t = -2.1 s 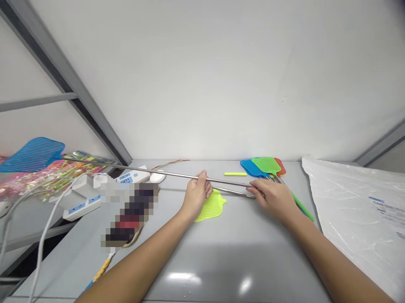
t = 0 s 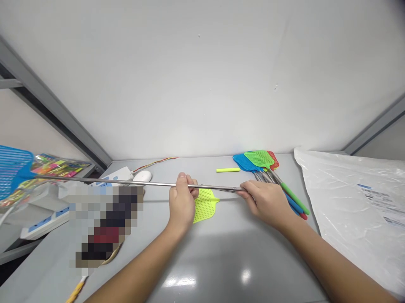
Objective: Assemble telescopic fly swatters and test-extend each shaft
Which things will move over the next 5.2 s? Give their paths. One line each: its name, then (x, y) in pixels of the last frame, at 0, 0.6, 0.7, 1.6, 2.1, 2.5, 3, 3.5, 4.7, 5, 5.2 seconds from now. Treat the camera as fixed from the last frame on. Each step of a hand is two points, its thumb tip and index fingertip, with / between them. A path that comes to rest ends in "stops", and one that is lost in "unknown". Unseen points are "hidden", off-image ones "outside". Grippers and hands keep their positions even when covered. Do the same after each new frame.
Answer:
blue telescopic fly swatter: (139, 183) (134, 179) (134, 179) (152, 189) (157, 179) (145, 170) (139, 179) (139, 186) (135, 198) (142, 188) (143, 193)
left hand: (185, 173)/(188, 192) (161, 166)/(164, 186) (160, 165)/(163, 185) (184, 175)/(189, 195) (176, 166)/(181, 186) (130, 154)/(138, 174) (183, 165)/(183, 184) (203, 177)/(202, 198) (217, 186)/(215, 204) (207, 180)/(203, 201) (212, 184)/(207, 205)
right hand: (241, 191)/(244, 194) (250, 186)/(254, 187) (249, 186)/(254, 187) (242, 191)/(250, 194) (246, 186)/(255, 189) (257, 179)/(269, 185) (254, 181)/(267, 186) (236, 194)/(251, 197) (230, 201)/(242, 203) (238, 195)/(251, 198) (239, 195)/(251, 197)

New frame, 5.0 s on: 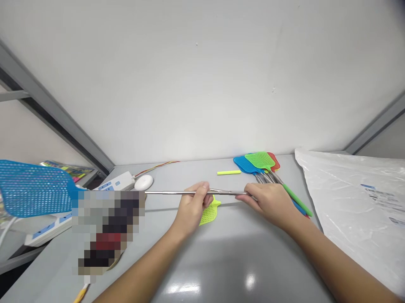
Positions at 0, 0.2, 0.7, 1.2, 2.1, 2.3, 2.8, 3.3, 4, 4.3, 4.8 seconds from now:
blue telescopic fly swatter: (144, 193) (145, 197) (148, 197) (179, 184) (196, 190) (191, 190) (193, 181) (208, 203) (189, 190) (198, 193) (213, 186)
left hand: (208, 184)/(204, 205) (213, 187)/(208, 208) (218, 190)/(212, 210) (147, 168)/(162, 175) (189, 174)/(204, 186) (170, 171)/(191, 176) (143, 170)/(161, 164) (200, 195)/(218, 191) (176, 174)/(196, 178) (187, 177)/(209, 184) (216, 188)/(226, 193)
right hand: (239, 197)/(252, 200) (240, 197)/(252, 200) (236, 201)/(249, 203) (246, 192)/(258, 195) (243, 194)/(257, 199) (242, 195)/(255, 199) (244, 192)/(256, 199) (223, 209)/(233, 213) (223, 219)/(226, 223) (212, 231)/(216, 235) (217, 219)/(219, 223)

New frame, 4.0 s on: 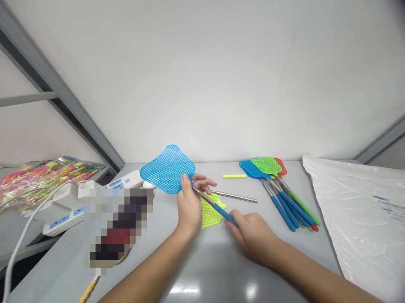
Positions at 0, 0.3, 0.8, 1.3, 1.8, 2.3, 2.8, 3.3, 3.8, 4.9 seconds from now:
blue telescopic fly swatter: (196, 191) (206, 194) (220, 188) (220, 184) (244, 170) (278, 170) (280, 182) stops
short metal telescopic shaft: (234, 196) (234, 196) (234, 196) (234, 196) (234, 196) (234, 196) (234, 196) (234, 196) (213, 191) (217, 182)
lime handle grip: (235, 176) (235, 176) (235, 176) (235, 176) (235, 176) (235, 176) (235, 176) (235, 176) (235, 176) (235, 185)
left hand: (186, 175)/(204, 179) (197, 178)/(217, 185) (224, 190)/(233, 196) (222, 187)/(227, 191) (227, 193)/(233, 200) (235, 206)/(237, 212) (236, 207)/(238, 213) (219, 198)/(220, 183) (218, 197)/(223, 183) (210, 180)/(206, 192)
right hand: (229, 222)/(231, 226) (218, 233)/(222, 237) (224, 221)/(225, 225) (232, 205)/(228, 216) (250, 191)/(248, 186) (285, 186)/(285, 184) (283, 194)/(286, 187) (240, 201)/(240, 196) (235, 192)/(234, 192) (236, 186)/(233, 183)

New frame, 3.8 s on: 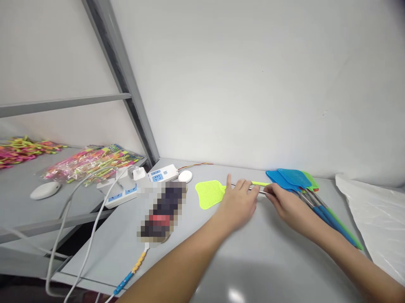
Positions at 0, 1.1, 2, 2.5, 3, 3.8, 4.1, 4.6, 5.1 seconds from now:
short metal telescopic shaft: (254, 190) (261, 182) (254, 187) (255, 192) (257, 196) (267, 174) (246, 178) (237, 180) (236, 179)
lime handle grip: (261, 183) (264, 191) (270, 197) (270, 199) (270, 202) (277, 192) (259, 200) (254, 197) (252, 198)
left hand: (251, 198)/(256, 185) (244, 181)/(238, 192) (238, 183)/(226, 196) (240, 186)/(228, 198) (247, 191)/(236, 203) (246, 178)/(248, 176) (235, 171)/(241, 178) (221, 169)/(227, 176) (232, 170)/(237, 181)
right hand: (268, 196)/(265, 196) (267, 191)/(262, 188) (269, 188)/(274, 207) (268, 190)/(272, 208) (265, 191)/(269, 209) (265, 189)/(270, 202) (252, 206)/(258, 211) (253, 207)/(266, 219) (244, 212)/(248, 218)

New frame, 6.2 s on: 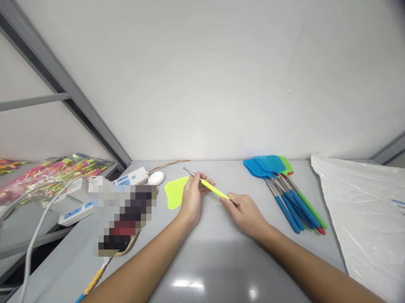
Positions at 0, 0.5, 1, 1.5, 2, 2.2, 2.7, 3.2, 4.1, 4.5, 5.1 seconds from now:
short metal telescopic shaft: (198, 178) (213, 175) (216, 172) (222, 176) stops
lime handle grip: (215, 190) (220, 194) (228, 186) (236, 187) (234, 183) stops
left hand: (201, 173)/(206, 178) (225, 186)/(226, 193) (222, 187)/(224, 187) (210, 188)/(209, 178) (227, 206)/(217, 186) (227, 206)/(219, 188) (227, 214)/(223, 193) (222, 227)/(215, 205) (224, 238)/(217, 213) (199, 201)/(195, 184) (198, 187)/(198, 183)
right hand: (222, 199)/(234, 210) (219, 209)/(226, 215) (234, 196)/(238, 202) (243, 193)/(249, 196) (233, 200)/(232, 183) (231, 205)/(225, 189) (233, 227)/(245, 204) (240, 234)/(248, 207) (242, 240)/(248, 212) (243, 235)/(247, 212) (230, 184)/(230, 182)

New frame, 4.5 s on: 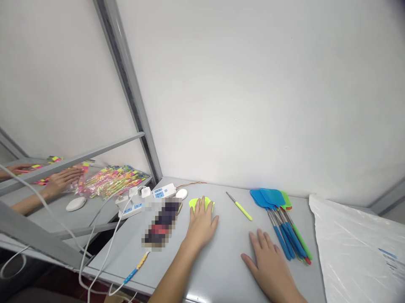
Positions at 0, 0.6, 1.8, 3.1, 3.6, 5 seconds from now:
lime mesh swatter head: (201, 204) (201, 205) (195, 215) (201, 211) (205, 195) (205, 190)
short metal telescopic shaft: (234, 199) (233, 201) (220, 221) (223, 218) (227, 208) (224, 209)
lime handle grip: (244, 210) (240, 208) hidden hidden hidden (234, 218)
left hand: (216, 217)/(213, 203) (215, 206)/(215, 203) (204, 198)/(208, 200) (197, 192)/(200, 190) (187, 191)/(199, 187) (216, 194)/(221, 202)
right hand: (247, 251)/(251, 234) (239, 208)/(239, 206) (228, 222)/(223, 218) (229, 218)/(227, 219) (234, 211)/(231, 209) (231, 217)/(229, 221)

